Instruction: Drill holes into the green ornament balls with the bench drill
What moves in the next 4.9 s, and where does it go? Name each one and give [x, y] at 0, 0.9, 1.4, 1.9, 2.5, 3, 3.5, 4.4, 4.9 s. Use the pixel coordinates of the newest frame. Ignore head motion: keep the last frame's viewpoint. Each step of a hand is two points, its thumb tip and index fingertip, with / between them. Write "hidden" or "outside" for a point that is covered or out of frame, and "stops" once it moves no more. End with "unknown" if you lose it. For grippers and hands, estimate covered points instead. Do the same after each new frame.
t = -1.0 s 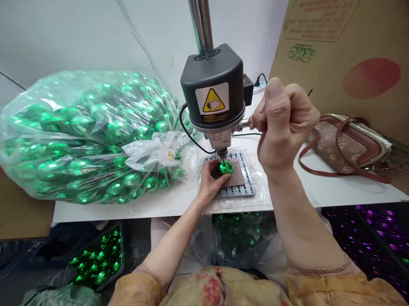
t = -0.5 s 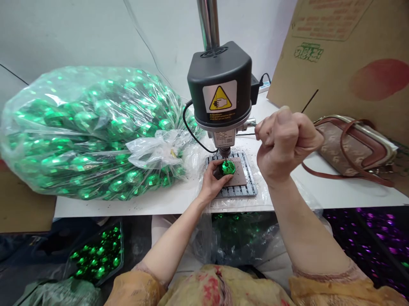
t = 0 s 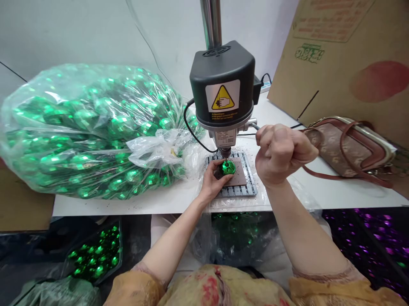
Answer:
metal drill feed lever: [257, 130] [257, 118] [256, 119] [256, 119] [257, 119] [259, 119] [259, 123] [255, 129] [256, 131]
shiny green ornament ball: [228, 167] [238, 194] hidden hidden hidden hidden hidden hidden hidden
shiny green ornament ball: hidden hidden hidden hidden [218, 168] [223, 168] [227, 168] stops
left hand: [234, 173]/[225, 161] [244, 202]/[240, 191] [204, 159]/[205, 159] [202, 151]/[199, 145] [220, 163]/[219, 160] [230, 172]/[222, 158] [235, 173]/[225, 161] stops
right hand: [273, 131]/[281, 156] [282, 56]/[280, 106] [284, 68]/[279, 110] [285, 73]/[278, 113] [287, 73]/[278, 114] [286, 77]/[279, 117] [284, 92]/[281, 130] [273, 132]/[279, 158] [268, 141]/[278, 162]

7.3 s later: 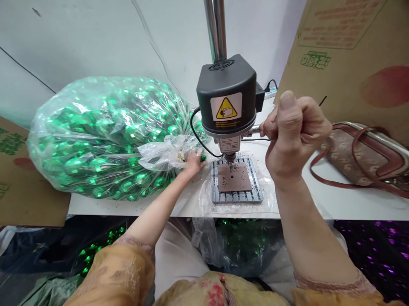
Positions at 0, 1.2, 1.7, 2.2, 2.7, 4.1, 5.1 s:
shiny green ornament ball: [201, 157] [224, 166] [228, 169] [233, 172] [233, 172] [252, 229] hidden
shiny green ornament ball: hidden [194, 162] [194, 162] [194, 162] [194, 162] [194, 162] [221, 168]
left hand: [205, 162]/[205, 151] [228, 169]/[217, 162] [232, 174]/[225, 164] [240, 179]/[231, 166] [240, 179]/[230, 166] [254, 240]/[262, 226] [217, 165]/[217, 162]
right hand: [286, 95]/[283, 131] [288, 103]/[282, 134] [287, 101]/[284, 134] [286, 94]/[282, 132] [281, 127]/[286, 156] [282, 63]/[282, 103] [282, 65]/[284, 104]

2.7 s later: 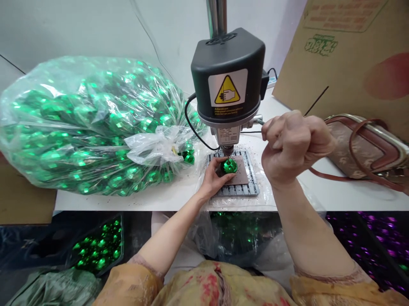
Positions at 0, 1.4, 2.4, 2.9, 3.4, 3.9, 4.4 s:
metal drill feed lever: [263, 123] [263, 110] [264, 112] [265, 113] [266, 114] [266, 114] [265, 121]
shiny green ornament ball: [229, 167] [247, 222] hidden hidden hidden hidden hidden
shiny green ornament ball: [188, 156] [188, 156] [217, 163] [216, 163] [225, 162] [229, 164] [231, 166]
left hand: [237, 173]/[226, 160] [249, 233]/[257, 220] [213, 159]/[213, 156] [214, 160]/[212, 154] [225, 163]/[219, 154] [234, 172]/[225, 159] [236, 173]/[226, 159]
right hand: [290, 116]/[290, 149] [296, 34]/[291, 87] [296, 37]/[294, 88] [295, 42]/[294, 97] [305, 34]/[297, 97] [306, 34]/[298, 99] [300, 81]/[292, 129]

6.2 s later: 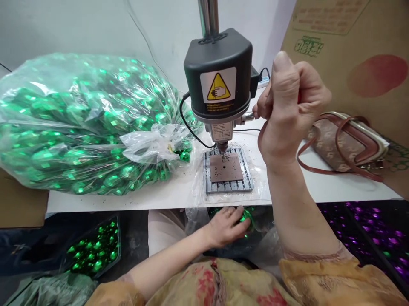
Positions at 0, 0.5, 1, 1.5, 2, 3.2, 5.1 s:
shiny green ornament ball: [185, 155] [182, 149] [206, 163] [215, 162] [221, 162] [224, 162] hidden
left hand: [245, 227]/[246, 216] [194, 158]/[197, 157] [202, 153]/[209, 155] [219, 161]/[214, 152] [226, 168]/[218, 154] [231, 167]/[223, 155] unknown
right hand: [280, 57]/[279, 103] [281, 60]/[275, 107] [284, 63]/[277, 109] [282, 69]/[278, 110] [284, 69]/[277, 110] [275, 114]/[279, 143] [283, 58]/[275, 103]

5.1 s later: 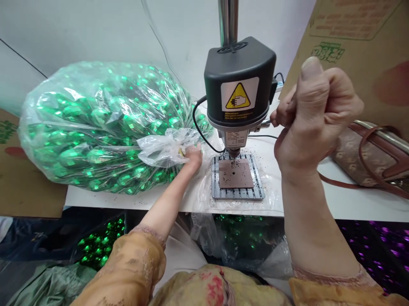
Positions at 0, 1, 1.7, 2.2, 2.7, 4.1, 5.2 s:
metal drill feed lever: [272, 120] [274, 121] [273, 125] [271, 129] [271, 131] [274, 124] [275, 124]
shiny green ornament ball: hidden [196, 158] [196, 158] [196, 158] [196, 158] [194, 159] [233, 165]
right hand: [312, 66]/[299, 111] [315, 73]/[298, 116] [306, 103]/[300, 142] [293, 130]/[298, 157] [285, 141]/[292, 164] [312, 82]/[298, 123] [312, 86]/[299, 125]

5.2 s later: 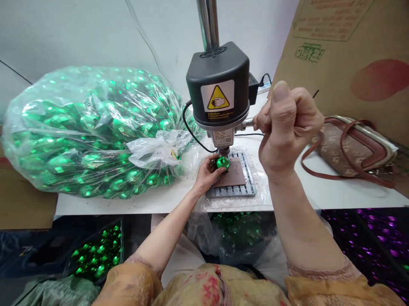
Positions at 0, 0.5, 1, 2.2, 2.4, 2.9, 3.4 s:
shiny green ornament ball: [222, 163] [227, 168] [225, 168] [221, 175] [248, 223] hidden hidden
left hand: [227, 167]/[220, 156] [234, 175]/[225, 161] [234, 175]/[225, 161] [233, 181]/[223, 169] [250, 233]/[254, 219] [196, 152]/[196, 153] unknown
right hand: [279, 88]/[276, 123] [279, 91]/[276, 126] [274, 121]/[280, 149] [274, 55]/[275, 103] [277, 62]/[275, 105] [279, 69]/[274, 111] [278, 75]/[273, 113]

